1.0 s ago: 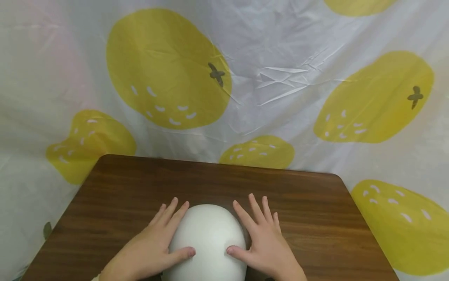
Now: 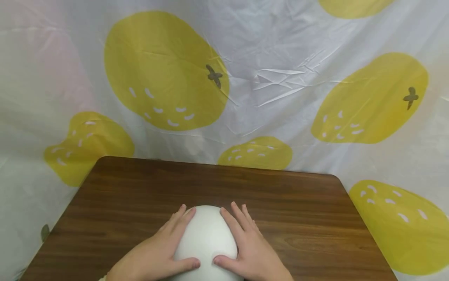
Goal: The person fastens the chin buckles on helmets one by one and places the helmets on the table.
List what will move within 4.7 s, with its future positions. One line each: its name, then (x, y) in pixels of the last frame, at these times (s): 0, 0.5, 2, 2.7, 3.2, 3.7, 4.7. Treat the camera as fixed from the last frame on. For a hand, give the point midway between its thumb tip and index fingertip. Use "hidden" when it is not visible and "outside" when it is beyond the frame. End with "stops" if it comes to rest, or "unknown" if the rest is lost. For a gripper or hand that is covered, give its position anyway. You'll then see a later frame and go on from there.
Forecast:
white helmet: (204, 247) (203, 247) (202, 247) (201, 245) (201, 244) (200, 243) (198, 240)
left hand: (202, 227) (201, 226) (185, 228) (185, 226) (185, 225) (184, 222) (183, 219)
right hand: (220, 227) (212, 233) (212, 239) (213, 238) (214, 236) (215, 234) (218, 233)

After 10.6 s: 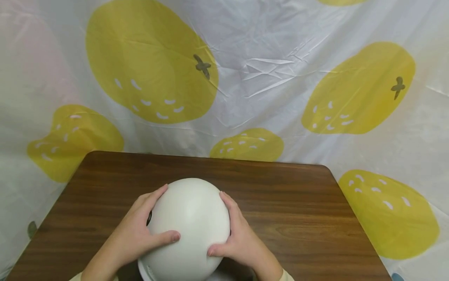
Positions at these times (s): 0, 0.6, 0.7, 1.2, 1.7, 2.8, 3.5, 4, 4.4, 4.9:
left hand: (180, 204) (169, 205) (167, 205) (166, 206) (171, 207) (170, 197) (172, 201) (173, 203) (173, 199) (173, 199)

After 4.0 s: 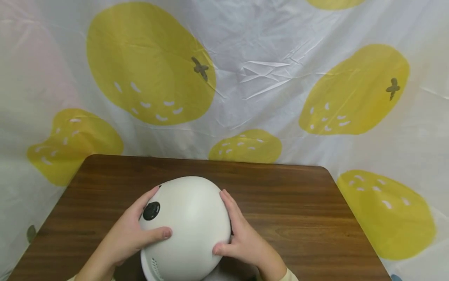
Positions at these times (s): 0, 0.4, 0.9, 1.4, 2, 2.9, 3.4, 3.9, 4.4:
left hand: (171, 202) (172, 199) (171, 198) (172, 199) (173, 199) (169, 193) (172, 195) stops

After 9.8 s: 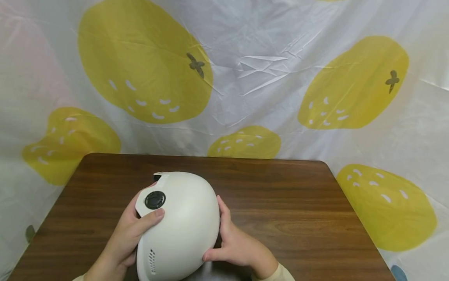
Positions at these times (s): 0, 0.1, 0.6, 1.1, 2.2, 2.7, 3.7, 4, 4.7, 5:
right hand: (215, 217) (215, 217) (214, 218) (214, 217) (213, 223) (210, 222) (210, 223) (209, 224) stops

